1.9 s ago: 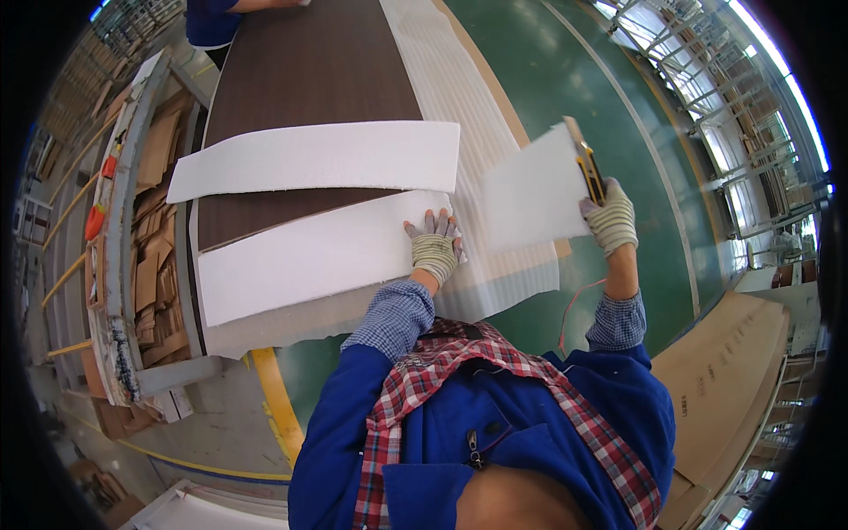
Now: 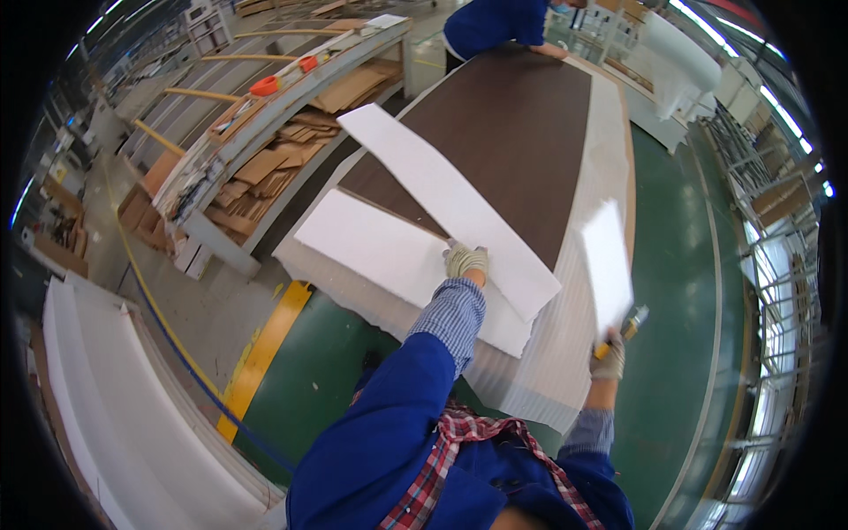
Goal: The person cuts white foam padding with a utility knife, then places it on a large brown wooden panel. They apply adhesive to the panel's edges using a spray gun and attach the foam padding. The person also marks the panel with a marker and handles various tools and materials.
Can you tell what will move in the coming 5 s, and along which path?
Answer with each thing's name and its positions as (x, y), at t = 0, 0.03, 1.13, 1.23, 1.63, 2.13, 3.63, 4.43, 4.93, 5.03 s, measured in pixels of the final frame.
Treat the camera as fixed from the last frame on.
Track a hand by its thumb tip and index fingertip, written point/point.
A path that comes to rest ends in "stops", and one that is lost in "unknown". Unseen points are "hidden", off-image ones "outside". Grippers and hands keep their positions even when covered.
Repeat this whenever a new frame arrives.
yellow and black utility knife: (620, 335) (604, 317) (488, 275) (449, 252) (314, 176) (224, 145) (192, 146) (157, 179) stops
short white foam offcuts: (607, 269) (582, 252) (465, 195) (426, 175) (275, 147) (202, 163) (187, 151) stops
long white foam strip: (453, 205) (453, 203) (227, 145) (170, 149) (114, 198) (115, 155) (158, 170) (152, 173) (142, 169) (145, 170)
left hand: (478, 250)/(449, 246) (477, 251)/(451, 247) (317, 227)/(313, 206) (266, 231)/(264, 211) (186, 262)/(183, 255) (163, 218)/(163, 217) (162, 188)/(167, 191) (177, 198)/(182, 201) stops
right hand: (610, 327)/(609, 325) (599, 318)/(599, 316) (481, 267)/(478, 268) (444, 242)/(440, 244) (303, 175)/(308, 177) (217, 157)/(226, 154) (187, 154)/(194, 151) (160, 181)/(163, 179) stops

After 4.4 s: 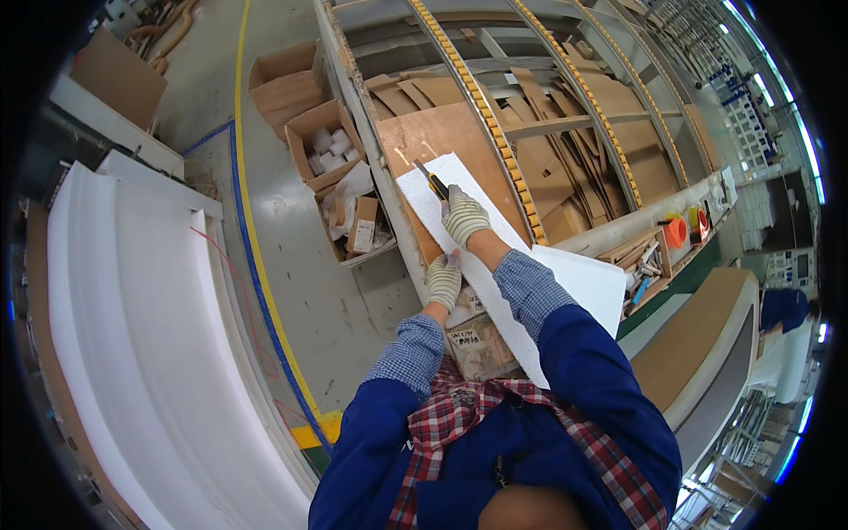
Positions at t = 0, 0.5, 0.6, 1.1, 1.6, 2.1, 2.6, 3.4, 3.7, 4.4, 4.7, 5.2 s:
yellow and black utility knife: (436, 184) (431, 191) (433, 191) (438, 200) (461, 235) (484, 267) (501, 296) (515, 326) (520, 326) (526, 345) (542, 374) (567, 419)
left hand: (453, 252)/(454, 258) (454, 253)/(460, 256) (453, 253)/(458, 256) (451, 251)/(453, 255) (453, 246)/(451, 256) (453, 247)/(447, 255) (448, 236)/(446, 238) (441, 213)/(428, 213) (445, 203)/(429, 202) (454, 221)/(436, 215) (458, 220)/(437, 210) (445, 213)/(428, 206)
right hand: (446, 206)/(452, 199) (442, 211)/(447, 202) (442, 211)/(448, 202) (451, 221)/(454, 211) (471, 259)/(477, 247) (496, 291)/(499, 280) (510, 321)/(515, 306) (523, 350)/(529, 334) (527, 348)/(532, 332) (533, 366)/(537, 351) (549, 394)/(553, 378) (573, 432)/(576, 420)

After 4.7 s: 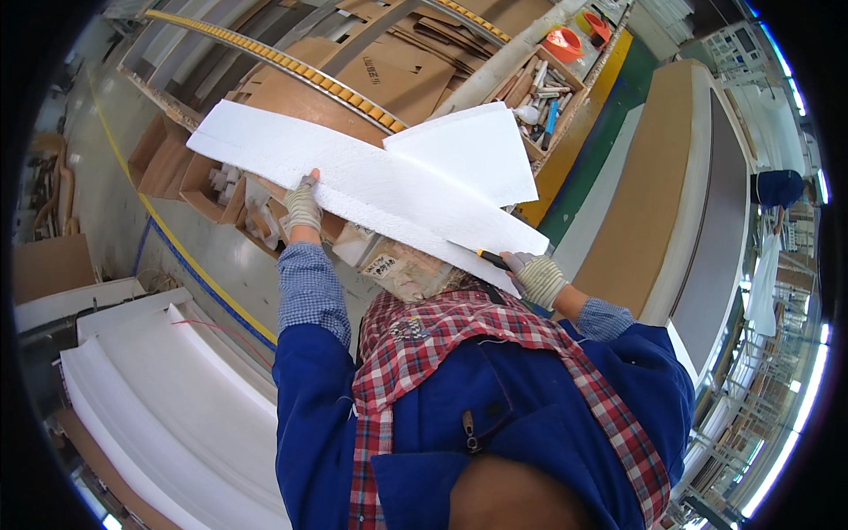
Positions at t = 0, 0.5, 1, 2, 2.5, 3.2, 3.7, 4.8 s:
yellow and black utility knife: (490, 257) (558, 286) (508, 176) (439, 145) (231, 125) (260, 139) (321, 163) (399, 205)
long white foam strip: (371, 182) (367, 186) (351, 172) (370, 174) (343, 172) (351, 176) (362, 180) (355, 190)
left hand: (319, 169)/(305, 172) (304, 171)/(294, 175) (309, 167)/(301, 162) (343, 178)/(349, 184) (347, 181)/(358, 189) (347, 182)/(359, 192) (337, 182)/(350, 189) (336, 176)/(323, 178)
right hand: (511, 273)/(505, 255) (572, 297)/(567, 283) (516, 209)/(524, 180) (454, 170)/(461, 155) (259, 129)/(261, 120) (287, 146)/(288, 135) (352, 174)/(353, 165) (422, 223)/(413, 201)

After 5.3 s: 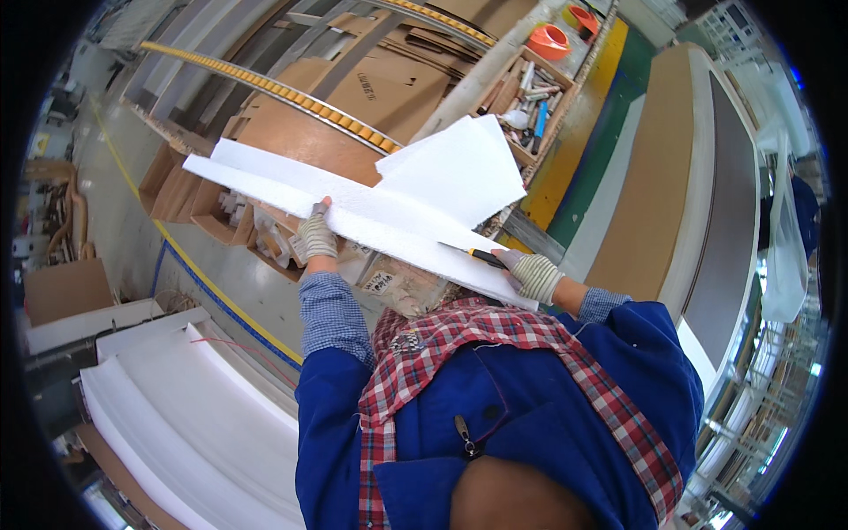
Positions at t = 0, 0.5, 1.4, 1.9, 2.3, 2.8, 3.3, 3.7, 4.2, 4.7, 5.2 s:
yellow and black utility knife: (486, 257) (560, 289) (534, 113) stops
long white foam strip: (367, 215) (367, 220) (263, 197) (385, 120) (398, 130) (456, 101) (514, 98) (429, 86) (415, 87) (407, 67) (407, 67)
left hand: (329, 197)/(321, 201) (311, 203)/(299, 199) (204, 192)/(191, 169) (374, 143)/(376, 130) (401, 154)/(393, 141) (404, 136)/(398, 131) (293, 144)/(285, 137) (416, 160)/(381, 125) (350, 198)/(335, 144) (324, 155)/(308, 133) (359, 194)/(338, 180)
right hand: (507, 272)/(496, 251) (577, 303)/(567, 285) (463, 150)/(471, 123) (450, 159)/(441, 163) (477, 157)/(472, 164) (464, 158)/(463, 150) (513, 144)/(511, 134) (412, 150)/(411, 143) (375, 186)/(368, 195) (499, 265)/(491, 265) (561, 278)/(556, 275)

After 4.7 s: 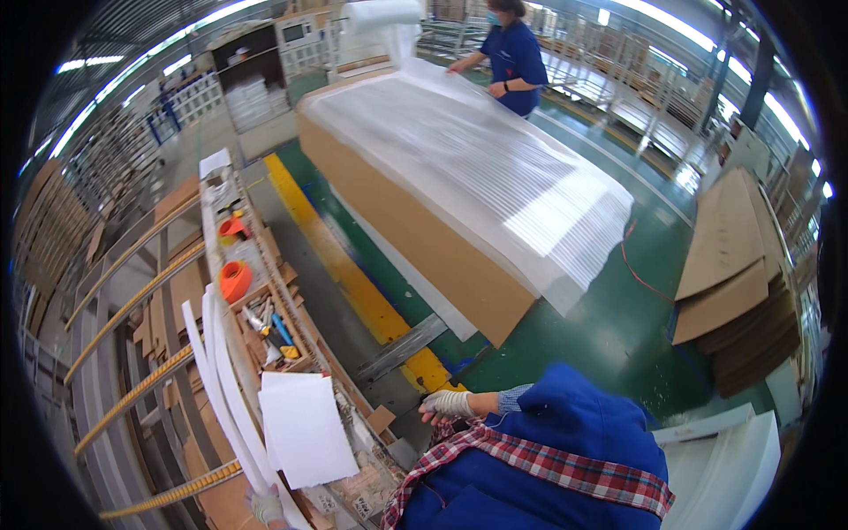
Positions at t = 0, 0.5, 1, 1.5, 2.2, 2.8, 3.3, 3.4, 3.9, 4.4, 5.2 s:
left hand: (276, 489)/(252, 489) (316, 489)/(298, 496) (356, 368)/(341, 366) (353, 283)/(343, 278) (329, 251)/(323, 248) (341, 239)/(338, 235) (349, 242)/(344, 238) (349, 238)/(344, 235) (348, 227)/(342, 226) (318, 232)/(312, 239) (288, 167)/(285, 171)
right hand: (420, 409)/(419, 413) (453, 353)/(450, 356) (498, 241)/(507, 220) (500, 249)/(512, 229) (516, 233)/(543, 225) (528, 227)/(556, 235) (533, 233)/(559, 237) (540, 222)/(564, 224) (439, 155)/(453, 144) (406, 133)/(418, 125) (419, 136)/(432, 137)

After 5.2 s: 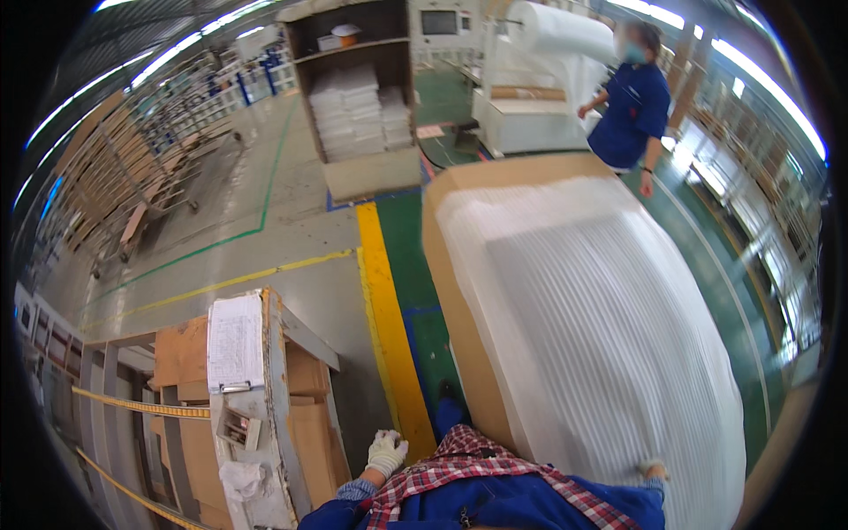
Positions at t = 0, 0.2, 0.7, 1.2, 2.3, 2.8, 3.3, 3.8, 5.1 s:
left hand: (404, 443)/(397, 437) (398, 416)/(389, 420) (374, 365)/(368, 369) (318, 265)/(315, 275) (233, 293)/(237, 302) (182, 249)/(184, 254) (161, 279)/(163, 282) (141, 274)/(142, 276) (107, 170)/(109, 171)
right hand: (639, 465)/(652, 462) (636, 389)/(639, 394) (468, 234)/(481, 221) (478, 234)/(498, 232) (254, 214)/(260, 213) (239, 203)/(246, 203) (190, 213)/(194, 214) (182, 218)/(186, 219) (133, 137)/(137, 132)

